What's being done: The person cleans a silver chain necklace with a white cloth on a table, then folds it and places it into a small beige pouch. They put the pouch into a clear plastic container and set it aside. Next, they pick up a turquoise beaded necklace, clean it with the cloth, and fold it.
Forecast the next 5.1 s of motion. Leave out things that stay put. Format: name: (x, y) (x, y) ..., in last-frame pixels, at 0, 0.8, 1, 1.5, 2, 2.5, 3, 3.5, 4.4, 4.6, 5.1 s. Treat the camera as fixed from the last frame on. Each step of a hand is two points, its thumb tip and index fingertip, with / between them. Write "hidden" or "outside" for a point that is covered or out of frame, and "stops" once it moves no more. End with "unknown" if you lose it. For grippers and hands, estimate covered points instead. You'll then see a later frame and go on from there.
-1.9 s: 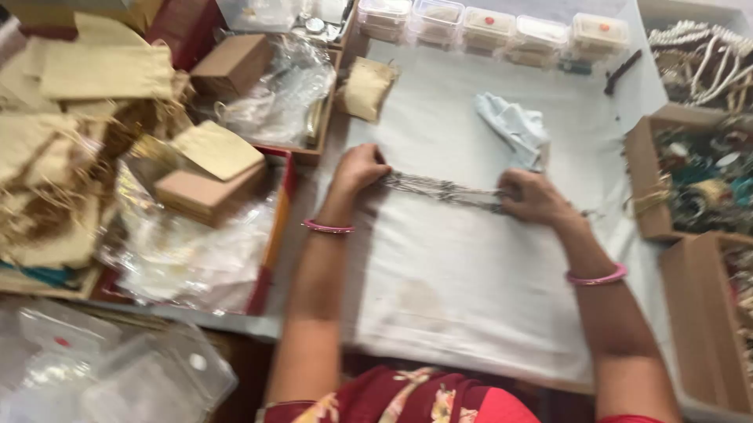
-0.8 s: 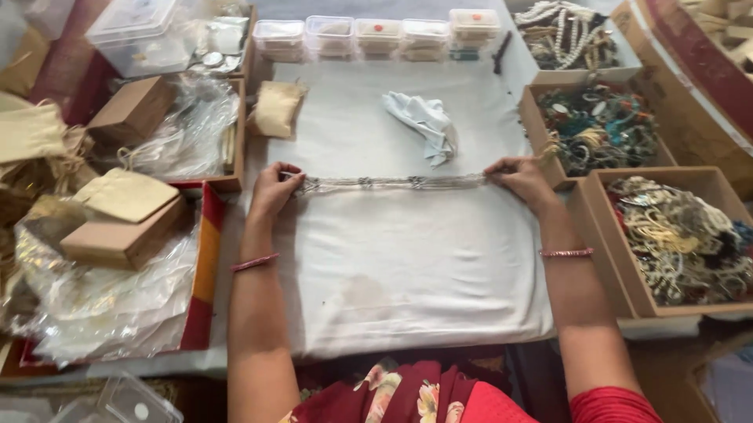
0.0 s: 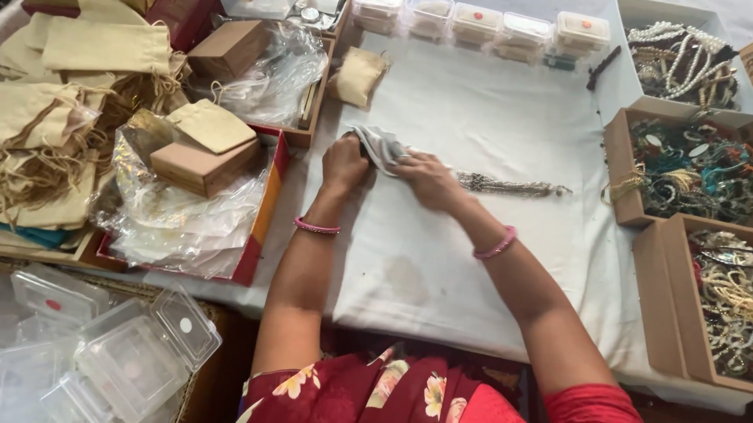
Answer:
silver chain necklace: (468, 182) (437, 167) (435, 160) (423, 166) (433, 170) (453, 172) (479, 175) (452, 171) (446, 165) (463, 167) (454, 167)
white cloth: (382, 149) (529, 153) (529, 153) (529, 153) (529, 153) (525, 136) (405, 157) (461, 121) (459, 110) (371, 128) (488, 148)
left hand: (365, 153)/(362, 143) (373, 147)/(368, 134) (365, 137)/(366, 124) (364, 142)/(363, 126) (366, 149)/(367, 132) (359, 146)/(355, 129) (356, 142)/(359, 132) (381, 165)/(374, 133) (370, 144)/(364, 117) (368, 148)/(359, 120) (366, 152)/(357, 124)
right hand: (408, 179)/(388, 167) (442, 173)/(447, 172) (443, 166)/(445, 164) (429, 180)/(432, 176) (441, 167)/(445, 167) (528, 145)/(546, 127) (432, 182)/(415, 170) (460, 155)/(462, 133) (462, 134)/(457, 117) (378, 159)/(369, 141) (511, 173)/(501, 165)

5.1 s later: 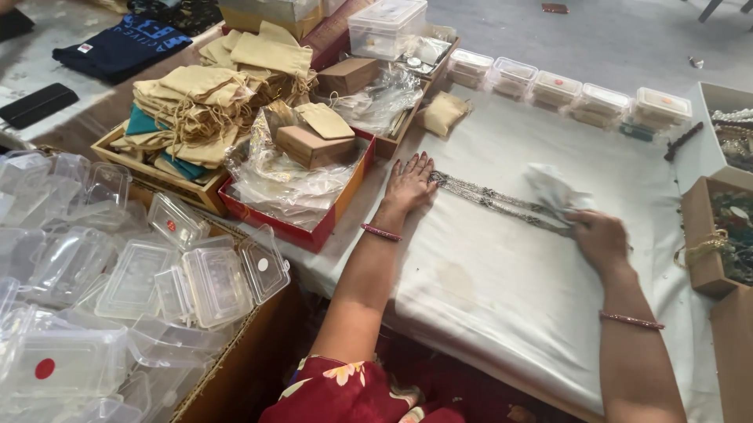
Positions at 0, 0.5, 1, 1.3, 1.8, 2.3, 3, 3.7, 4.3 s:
silver chain necklace: (518, 209) (521, 209) (518, 209) (521, 205) (515, 209) (515, 216) (500, 206) (503, 213) (513, 210)
white cloth: (555, 192) (612, 197) (639, 207) (639, 207) (639, 207) (617, 181) (510, 192) (501, 155) (540, 196)
left hand: (435, 183)/(431, 158) (431, 184)/(437, 170) (428, 176)/(433, 174) (431, 176)/(433, 175) (423, 167)/(428, 157) (426, 177)/(421, 171) (422, 174)/(427, 171) (432, 174)/(431, 165) (431, 182)/(429, 158)
right hand: (577, 221)/(566, 213) (598, 249)/(592, 221) (596, 238)/(589, 221) (604, 236)/(599, 225) (613, 233)/(611, 228) (640, 220)/(630, 212) (526, 223)/(511, 212) (520, 181)/(511, 165) (540, 234)/(555, 203)

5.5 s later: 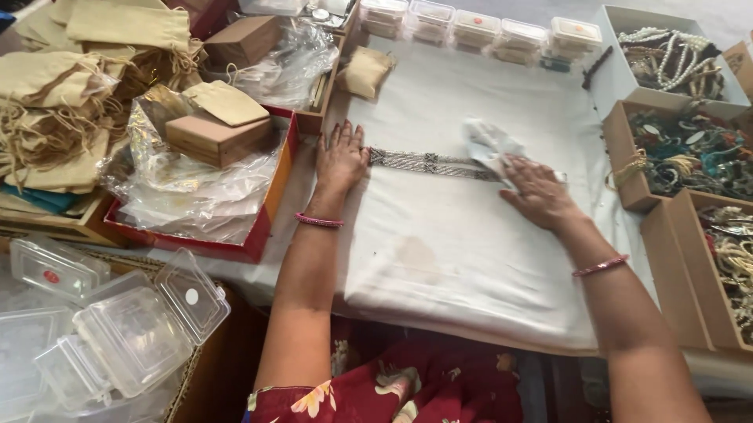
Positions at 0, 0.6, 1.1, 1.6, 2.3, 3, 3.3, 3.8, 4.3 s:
white cloth: (494, 146) (377, 114) (469, 138) (529, 112) (486, 154) (586, 157) (586, 157) (572, 150) (580, 134)
left hand: (365, 147)/(359, 123) (365, 140)/(361, 123) (367, 144)/(360, 121) (362, 133)/(363, 135) (352, 139)/(350, 137) (361, 148)/(361, 135) (359, 153)/(361, 145) (357, 144)/(357, 142) (360, 158)/(368, 146)
right hand: (501, 193)/(505, 161) (392, 156)/(394, 127) (471, 182)/(479, 150) (519, 135)/(523, 131) (496, 175)/(483, 163) (539, 177)/(530, 166) (540, 175)/(539, 168) (571, 175)/(568, 173) (590, 168)/(582, 159)

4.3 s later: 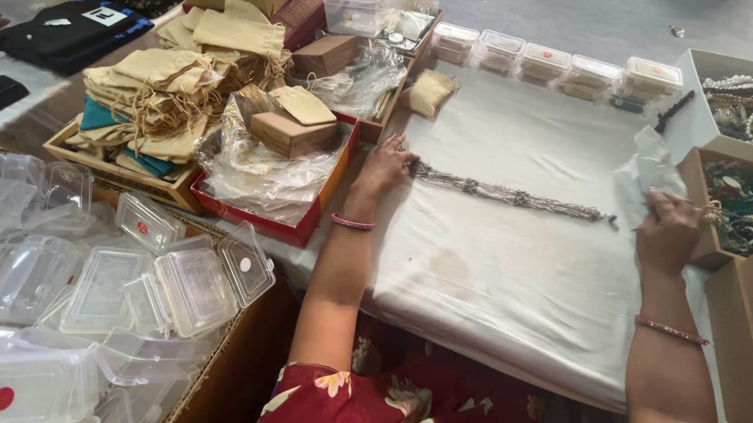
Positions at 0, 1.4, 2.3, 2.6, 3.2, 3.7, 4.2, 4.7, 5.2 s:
silver chain necklace: (508, 195) (527, 194) (512, 187) (510, 185) (505, 188) (503, 186) (516, 190) (529, 194) (518, 192)
white cloth: (647, 174) (453, 169) (429, 145) (528, 163) (520, 152) (505, 163) (638, 173) (447, 154) (640, 197)
left hand: (409, 172)/(419, 162) (418, 174)/(411, 155) (422, 170)/(418, 147) (425, 167)/(423, 142) stops
right hand: (656, 211)/(648, 201) (461, 193)/(459, 168) (424, 186)/(422, 156) (524, 199)/(525, 177) (524, 160)/(530, 159) (514, 197)/(510, 178) (625, 181)/(631, 188) (468, 194)/(455, 164) (642, 218)/(646, 212)

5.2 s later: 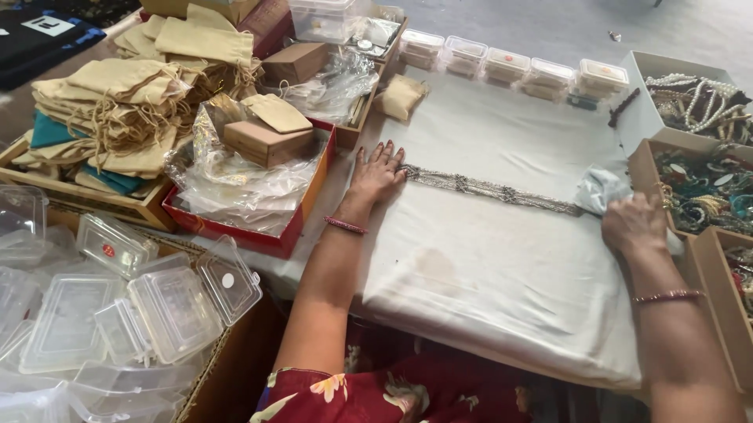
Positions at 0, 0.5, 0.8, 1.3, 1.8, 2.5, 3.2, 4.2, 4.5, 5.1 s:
silver chain necklace: (494, 192) (504, 194) (489, 189) (484, 186) (486, 191) (488, 189) (495, 190) (511, 187) (496, 183) (488, 186)
white cloth: (604, 190) (419, 169) (569, 169) (593, 163) (593, 163) (580, 164) (414, 150) (422, 154) (550, 173) (564, 180)
left hand: (403, 172)/(402, 148) (408, 177)/(402, 149) (407, 181)/(401, 149) (399, 176)/(409, 162) (401, 174)/(405, 156) (395, 163)/(398, 159) (402, 168)/(401, 164) (413, 166)/(412, 166) (405, 163)/(408, 164) (396, 149)/(401, 143)
right hand: (607, 209)/(609, 204) (445, 185)/(435, 182) (591, 182)/(591, 176) (557, 202)/(556, 190) (580, 185)/(580, 178) (587, 184)/(593, 173) (419, 188)/(420, 164) (452, 177)/(444, 163) (568, 189)/(562, 181) (583, 202)/(580, 194)

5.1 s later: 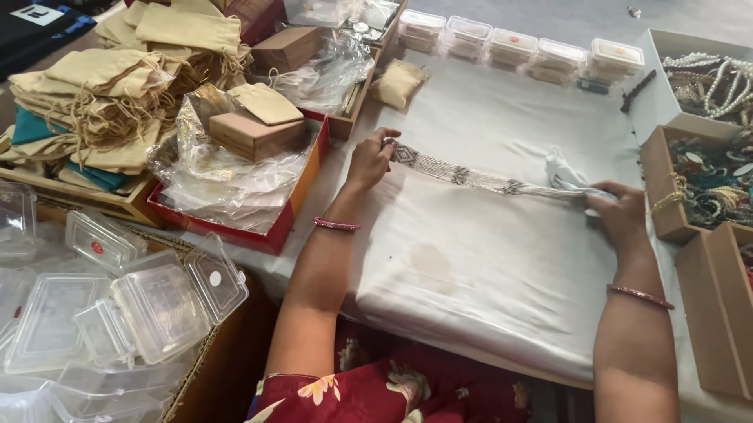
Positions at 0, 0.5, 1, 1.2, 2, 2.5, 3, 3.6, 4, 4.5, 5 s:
silver chain necklace: (488, 181) (492, 187) (494, 184) (493, 181) (510, 184) (479, 179) (492, 181) (438, 166) (447, 167) (448, 171) (436, 179)
white cloth: (568, 176) (553, 128) (447, 165) (541, 176) (425, 150) (602, 173) stops
left hand: (393, 142)/(398, 135) (400, 153)/(396, 148) (391, 147)/(388, 149) (394, 149)/(391, 148) (408, 172)/(405, 147) (412, 172)/(398, 158) (440, 176)/(439, 156) (417, 136)/(429, 128) (422, 168)/(438, 146) (430, 170)/(419, 170) (428, 160)/(429, 145)
right hand: (588, 198)/(586, 190) (561, 159)/(555, 128) (481, 192)/(466, 179) (564, 207)/(555, 192) (447, 177)/(446, 159) (476, 165)/(486, 140) (446, 182)/(438, 164) (435, 181)/(445, 178) (442, 177)/(439, 170) (449, 174)/(452, 160) (443, 188)/(449, 149)

